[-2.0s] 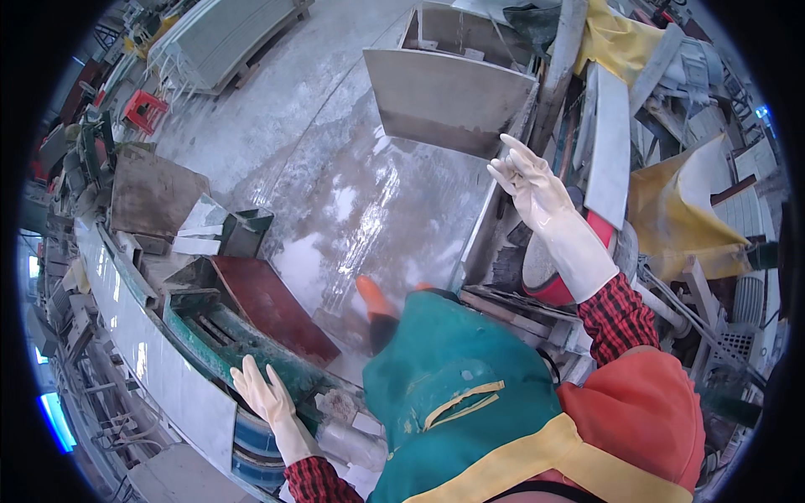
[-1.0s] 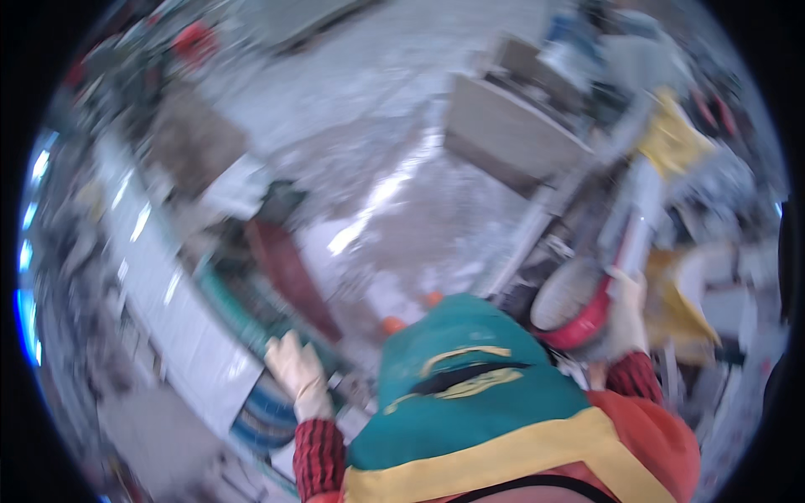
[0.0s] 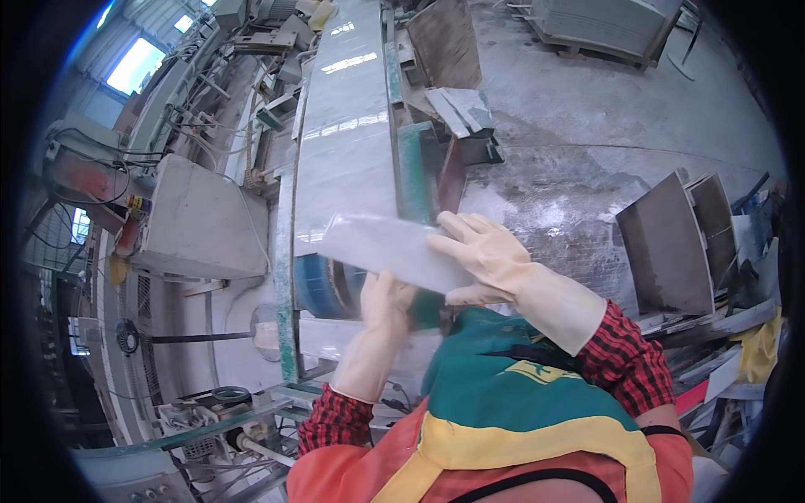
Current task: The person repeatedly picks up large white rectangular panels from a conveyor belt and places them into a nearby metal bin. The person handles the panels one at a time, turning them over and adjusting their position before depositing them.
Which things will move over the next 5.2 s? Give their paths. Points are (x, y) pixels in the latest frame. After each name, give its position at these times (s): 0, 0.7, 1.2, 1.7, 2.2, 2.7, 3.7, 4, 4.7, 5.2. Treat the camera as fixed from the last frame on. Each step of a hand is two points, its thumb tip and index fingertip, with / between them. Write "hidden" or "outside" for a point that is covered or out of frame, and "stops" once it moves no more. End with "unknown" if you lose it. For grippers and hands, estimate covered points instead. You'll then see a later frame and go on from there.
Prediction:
white rectangular stone panel: (395, 253) (348, 263) (349, 258) (347, 230) stops
left hand: (392, 268)/(389, 251) (346, 282)/(340, 271) (344, 270)/(354, 276) (343, 253)/(337, 259) unknown
right hand: (464, 287)/(446, 238) (603, 295)/(612, 275) (598, 295)/(606, 275) (647, 321)/(659, 311) (673, 387)/(687, 397) (660, 394)/(685, 399) (654, 400)/(677, 404) (653, 402)/(675, 405) (647, 405)/(670, 408) (644, 406)/(666, 410)

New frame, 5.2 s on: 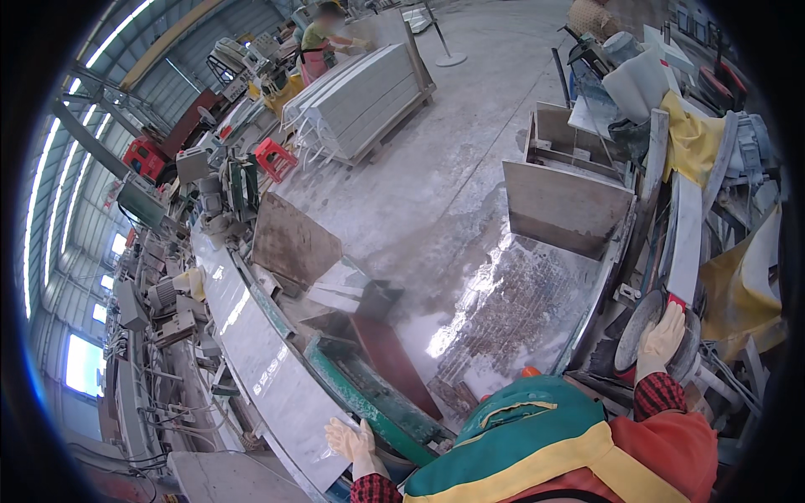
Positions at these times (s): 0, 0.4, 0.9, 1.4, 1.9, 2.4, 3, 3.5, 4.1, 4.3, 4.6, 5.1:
white rectangular stone panel: (686, 239) (686, 239) (684, 245) (685, 243) (615, 253) (362, 427) (347, 485) (342, 474) (338, 469) (339, 468) (335, 467) (332, 468)
right hand: (658, 323)/(676, 301) (655, 328)/(675, 306) (667, 295)/(690, 282) (666, 302)/(692, 281) (613, 308)/(621, 279) (456, 412)/(413, 383) (524, 319)/(517, 299) (527, 327)/(519, 309) (519, 336)/(510, 320) (516, 336)/(507, 320) (515, 337)/(506, 320) (517, 342)/(509, 328)

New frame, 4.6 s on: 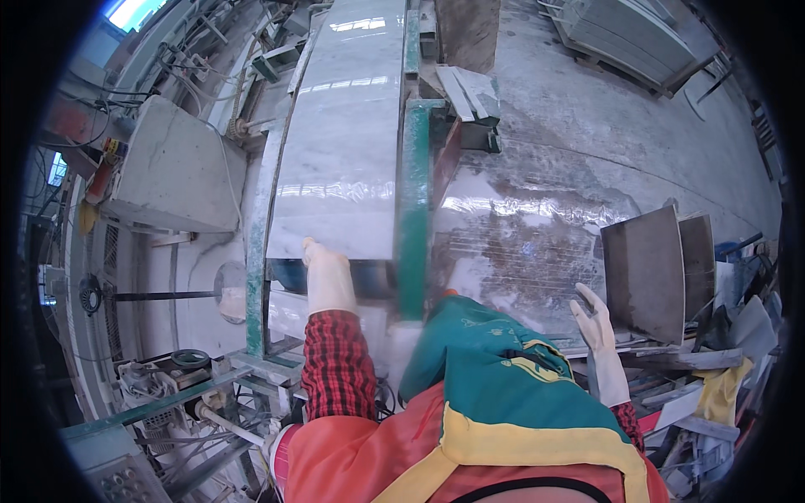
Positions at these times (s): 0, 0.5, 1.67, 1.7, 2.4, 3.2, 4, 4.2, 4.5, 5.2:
white rectangular stone panel: (331, 234) (330, 233) (346, 216) stops
white rectangular stone panel: (679, 409) (679, 409) (679, 409) (679, 409) (679, 409) (679, 409) (679, 409) (679, 409) (679, 409) (663, 416)
left hand: (311, 235)/(324, 234) (303, 233)/(318, 231) (377, 219)/(357, 193) (373, 219)/(353, 193) (431, 252)/(433, 216) (433, 252)/(435, 217) (435, 252)/(437, 219) (434, 252)/(436, 219) (435, 254)/(437, 220) (442, 252)/(442, 224)
right hand: (573, 305)/(578, 285) (562, 307)/(566, 290) (637, 404)/(653, 413) (634, 402)/(652, 410) (623, 405)/(648, 412) (620, 409)/(645, 415) (613, 411)/(638, 417) (612, 411)/(637, 418) (610, 410)/(633, 419) (628, 411)/(638, 423)

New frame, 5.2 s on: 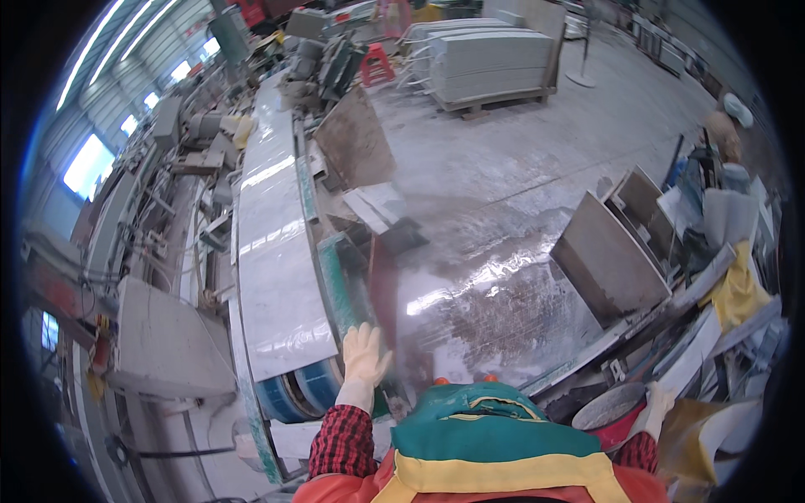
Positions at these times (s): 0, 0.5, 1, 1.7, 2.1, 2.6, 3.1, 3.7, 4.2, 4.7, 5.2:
white rectangular stone panel: (688, 361) (597, 309) (328, 375) (296, 385) (296, 379) (296, 377) (297, 377) (302, 367) stops
left hand: (388, 355)/(377, 334) (450, 323)/(448, 309) (344, 366)/(348, 349) (300, 392)/(299, 385) (296, 387)/(301, 381) (293, 385)/(298, 379) (297, 387)/(307, 402) (324, 361)/(306, 345) (344, 362)/(321, 341) (338, 355)/(318, 335) (336, 354)/(309, 332)
right hand: (654, 383)/(674, 383) (591, 354)/(600, 332) (419, 382)/(396, 351) (539, 346)/(539, 329) (530, 347)/(529, 330) (538, 355)/(538, 342) (537, 351)/(537, 338) (662, 347)/(675, 337) (666, 360)/(683, 361) (662, 365)/(680, 366) (657, 368)/(676, 369)

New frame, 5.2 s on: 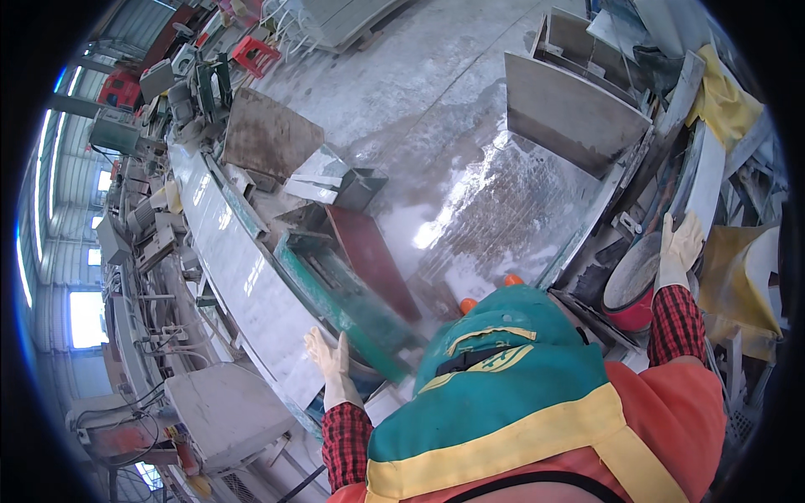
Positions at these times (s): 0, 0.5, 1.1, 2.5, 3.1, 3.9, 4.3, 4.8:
white rectangular stone panel: (706, 186) (706, 186) (706, 186) (706, 186) (706, 186) (704, 208) (646, 189) (337, 274)
right hand: (671, 215)/(693, 210) (669, 224)/(692, 213) (665, 231)/(690, 219) (657, 251)/(685, 236) (652, 257)/(682, 245) (685, 241)/(698, 231) (659, 221)/(658, 209) (426, 282)/(405, 243)

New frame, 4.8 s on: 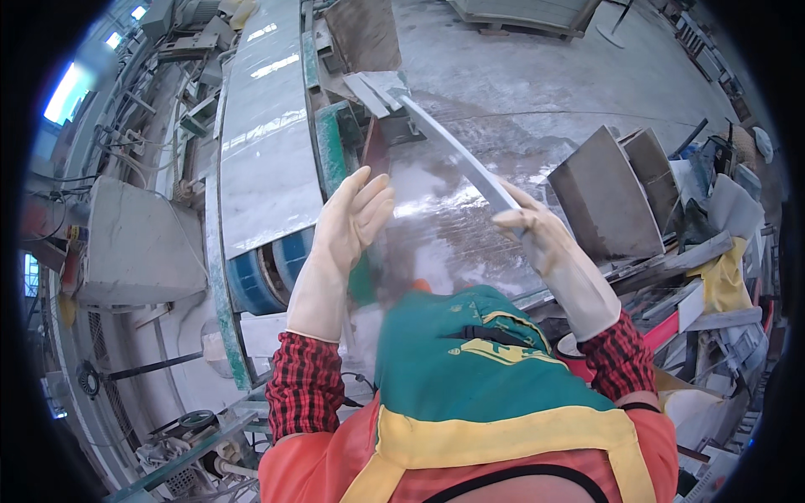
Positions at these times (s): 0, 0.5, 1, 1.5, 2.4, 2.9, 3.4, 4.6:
white rectangular stone panel: (460, 156) (336, 181) (276, 262) (283, 259) (283, 257) (279, 231) stops
left hand: (356, 175)/(370, 172) (308, 197)/(307, 185) (265, 278)/(266, 268) (277, 273)/(272, 264) (281, 266)/(286, 285) (356, 239)/(353, 204) (374, 245)/(360, 210) (387, 247)/(372, 213)
right hand: (505, 225)/(492, 185) (406, 215)/(385, 156) (559, 240)/(567, 224) (552, 257)/(558, 242) (551, 261)/(558, 247) (637, 301)/(654, 304) (625, 319)/(641, 324) (615, 334)/(625, 335)

